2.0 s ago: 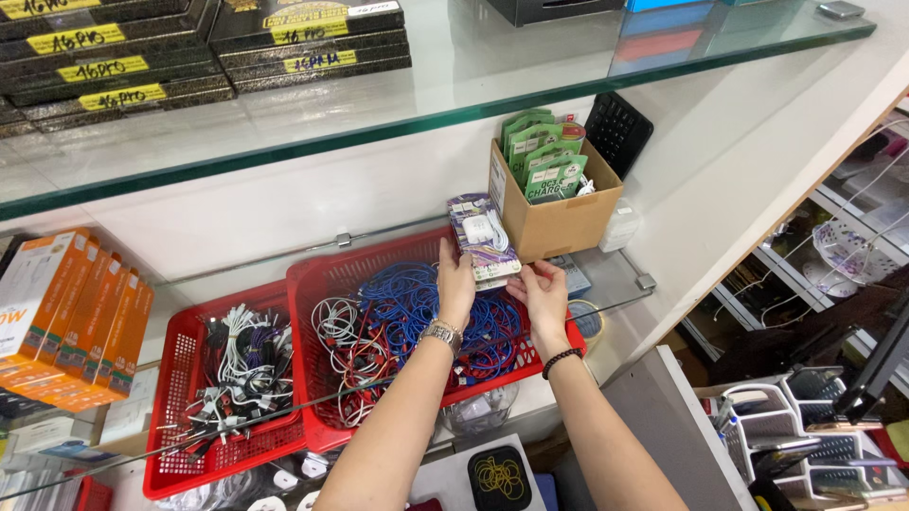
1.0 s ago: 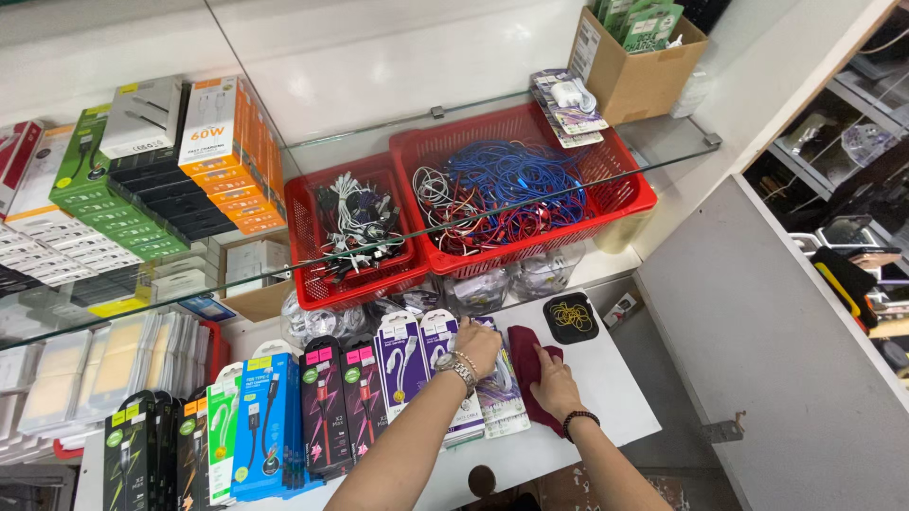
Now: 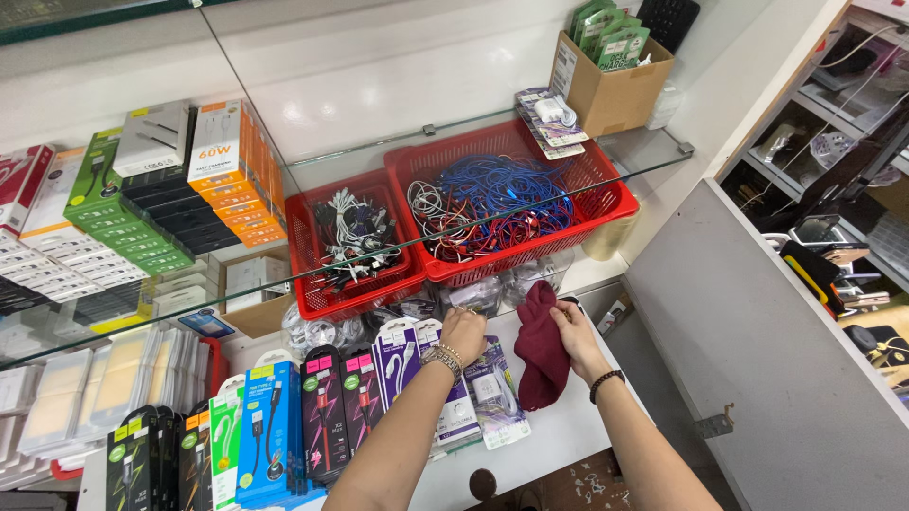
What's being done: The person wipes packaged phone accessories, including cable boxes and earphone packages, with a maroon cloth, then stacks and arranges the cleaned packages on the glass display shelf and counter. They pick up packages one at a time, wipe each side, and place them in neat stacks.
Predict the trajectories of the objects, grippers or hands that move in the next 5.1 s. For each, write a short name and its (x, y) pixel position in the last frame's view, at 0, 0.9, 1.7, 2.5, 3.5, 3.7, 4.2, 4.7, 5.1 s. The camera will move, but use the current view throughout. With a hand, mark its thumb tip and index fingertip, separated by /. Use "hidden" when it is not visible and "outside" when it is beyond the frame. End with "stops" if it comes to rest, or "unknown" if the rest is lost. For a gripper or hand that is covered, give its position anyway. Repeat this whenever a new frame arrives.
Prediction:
maroon cloth: (541, 346) (507, 290) (499, 264) (529, 295) (520, 345) (553, 348) (535, 369) stops
purple and white blister pack: (490, 386) (483, 288) (470, 277) (441, 283) (459, 276) (450, 282) (514, 206) (544, 107) (546, 106)
left hand: (482, 340)/(480, 334) (480, 270)/(488, 273) (454, 260)/(483, 264) (404, 247)/(436, 247) (422, 235)/(412, 241) (406, 243)/(396, 247) (472, 175)/(462, 172) (521, 138)/(510, 124) (524, 144)/(505, 132)
right hand: (550, 307)/(546, 302) (489, 298)/(500, 260) (491, 245)/(500, 228) (530, 284)/(532, 269) (512, 300)/(498, 301) (534, 330)/(538, 320) (543, 234)/(527, 223) (562, 152)/(568, 146) (568, 150)/(580, 151)

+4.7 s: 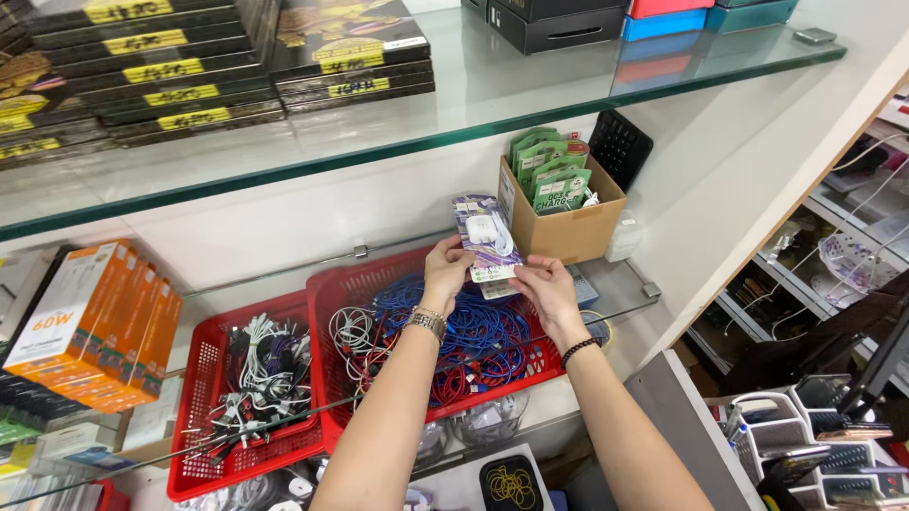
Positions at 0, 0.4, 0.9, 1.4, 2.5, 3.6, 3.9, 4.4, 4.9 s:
purple and white blister pack: outside outside outside outside (388, 419) (396, 462) (399, 447) (377, 411) (485, 254)
left hand: (475, 253)/(466, 235) (480, 258)/(463, 240) (430, 381)/(432, 380) outside/(432, 483) (406, 395)/(430, 385) (416, 420)/(363, 382) (407, 410)/(407, 389) (386, 387)/(365, 375) (463, 265)/(464, 252)
right hand: (520, 270)/(530, 260) (529, 266)/(544, 266) (503, 356)/(503, 364) outside/(486, 482) (417, 466)/(433, 426) (472, 403)/(440, 394) (441, 422)/(422, 412) outside/(480, 498) (510, 289)/(502, 275)

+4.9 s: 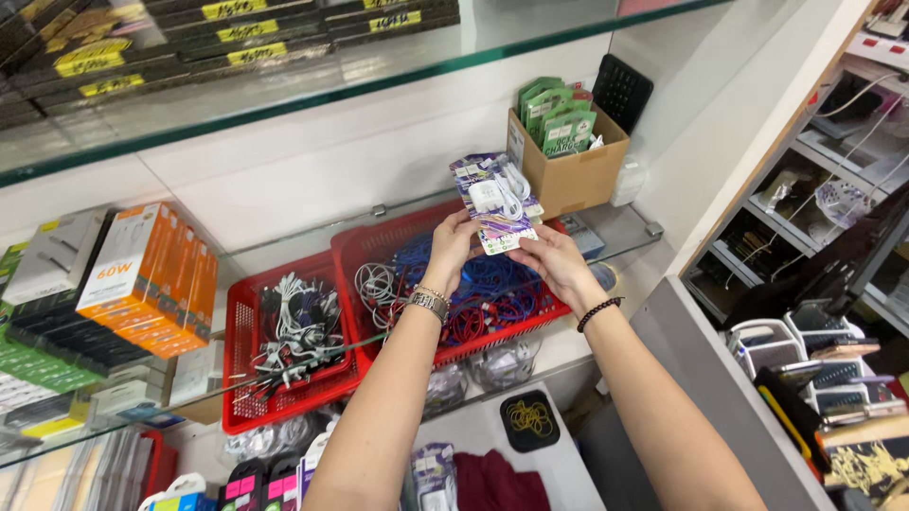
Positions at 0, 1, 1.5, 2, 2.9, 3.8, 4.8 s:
maroon cloth: (500, 483) (500, 483) outside (514, 500) (471, 384) (398, 421) (466, 476)
purple and white blister pack: (497, 202) (506, 176) stops
purple and white blister pack: (435, 477) (435, 477) (448, 503) outside (448, 394) (397, 380) (469, 248)
left hand: (475, 219)/(474, 208) (488, 293)/(492, 292) (452, 446)/(452, 434) (448, 448)/(446, 432) (468, 372)/(464, 344) (394, 358)/(408, 348) (455, 255)/(458, 244)
right hand: (520, 238)/(512, 226) (537, 264)/(536, 266) (486, 471)/(499, 426) outside/(505, 466) (474, 370)/(486, 349) (428, 444)/(433, 407) (511, 271)/(505, 253)

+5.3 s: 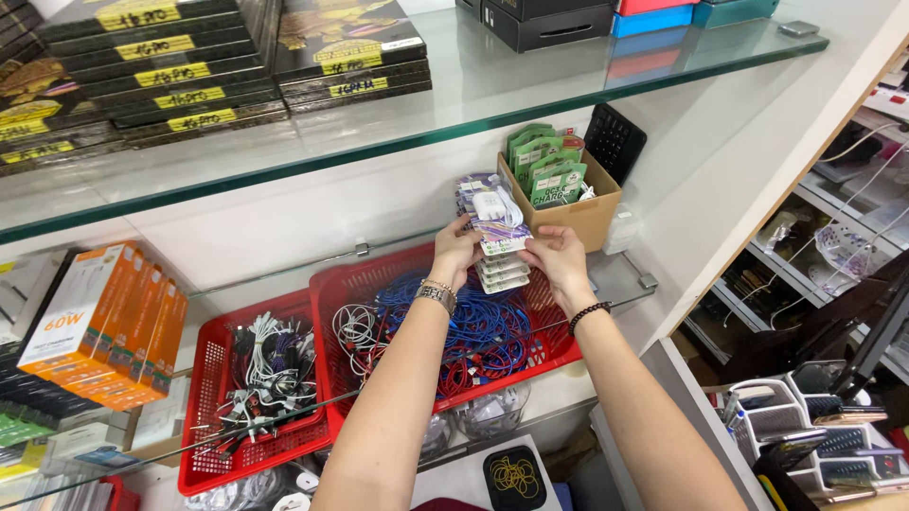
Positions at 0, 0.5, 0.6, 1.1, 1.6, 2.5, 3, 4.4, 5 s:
maroon cloth: (447, 505) (447, 505) (447, 505) (447, 505) (447, 505) (450, 477) (455, 507) (426, 455) outside
purple and white cable box: outside outside outside outside outside (360, 493) (374, 435) (356, 447) (297, 398)
left hand: (484, 228)/(473, 208) (451, 260)/(453, 250) (437, 294)/(445, 285) (350, 428)/(352, 420) (368, 510)/(355, 460) (348, 450)/(390, 438) (366, 396)/(406, 394) (338, 412)/(361, 398) (298, 376)/(288, 373)
right hand: (529, 238)/(540, 225) (528, 267)/(536, 264) (506, 287)/(511, 284) (386, 457)/(402, 447) outside/(416, 501) (461, 466)/(465, 426) (471, 477)/(474, 456) (446, 409)/(439, 398) (432, 494)/(440, 469)

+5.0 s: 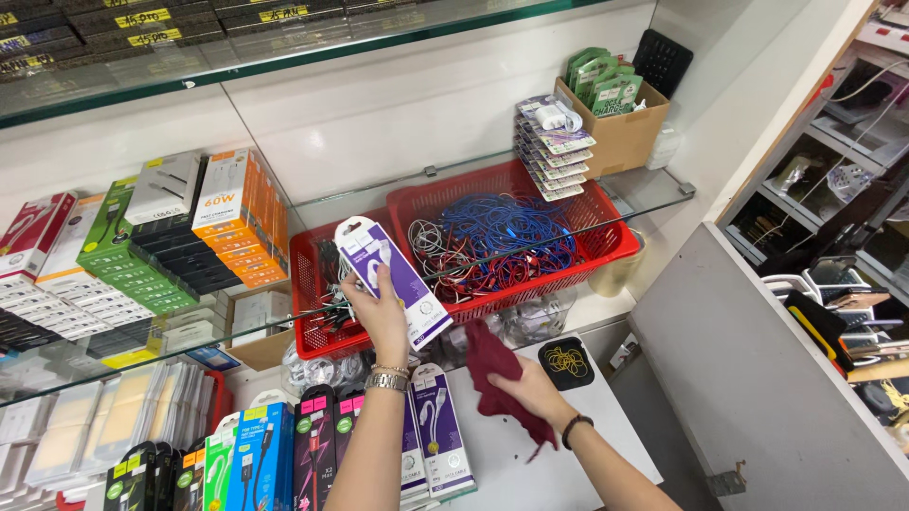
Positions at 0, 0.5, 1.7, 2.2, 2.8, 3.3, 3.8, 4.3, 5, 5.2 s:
maroon cloth: (503, 380) (515, 418) (515, 418) (519, 428) (473, 412) (472, 397) (420, 345) (478, 356) (524, 317) (436, 320)
purple and white cable box: (392, 281) (476, 242) (517, 181) stops
purple and white cable box: (440, 429) (440, 429) (440, 429) (440, 429) (447, 435) (450, 429) (438, 333) (428, 332) (452, 334) (466, 344)
left hand: (385, 270)/(372, 273) (468, 237)/(444, 218) (466, 273)/(471, 270) (466, 390)/(435, 369) (449, 396)/(430, 375) (460, 389)/(454, 352) (423, 316)/(455, 309) (391, 303)/(428, 298) (398, 307)/(436, 297) (432, 298)/(466, 294)
right hand: (492, 383)/(494, 368) (497, 295)/(496, 262) (503, 307)/(502, 310) (514, 442)/(513, 401) (470, 390)/(472, 379) (465, 373)/(471, 356) (427, 364)/(449, 321) (471, 358)/(475, 332) (515, 313)/(519, 309) (465, 331)/(476, 295)

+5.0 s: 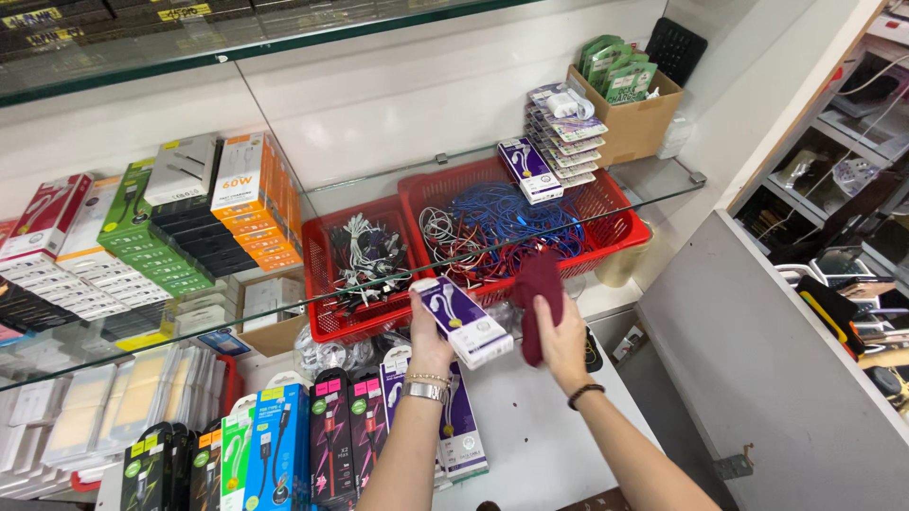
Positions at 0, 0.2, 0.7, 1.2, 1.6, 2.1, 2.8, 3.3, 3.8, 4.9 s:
maroon cloth: (538, 301) (452, 303) (477, 289) (490, 302) (517, 403) (510, 364) (510, 364) (510, 364) (512, 406) (538, 300)
purple and white cable box: (462, 321) (477, 330) (470, 307) (458, 315) (449, 292) (514, 180) (518, 174) (527, 164) (527, 164) hidden
purple and white cable box: (459, 423) (459, 423) (459, 423) (459, 423) (459, 423) (459, 423) (459, 423) (459, 423) (454, 421) (518, 354)
left hand: (408, 295)/(445, 286) (442, 286)/(476, 282) (481, 316)/(469, 301) (455, 288)/(445, 284) (429, 260)/(419, 262) (502, 192)/(489, 183) (505, 184)/(492, 184) (455, 258)/(457, 255) (470, 392)/(438, 354) (517, 314)/(513, 299)
right hand: (526, 300)/(529, 297) (477, 317)/(487, 282) (474, 285)/(474, 260) (477, 291)/(475, 285) (496, 383)/(503, 366) (541, 204)/(543, 193) (538, 215)/(535, 187) (504, 288)/(501, 287) (508, 433)/(508, 391) (541, 281)/(553, 259)

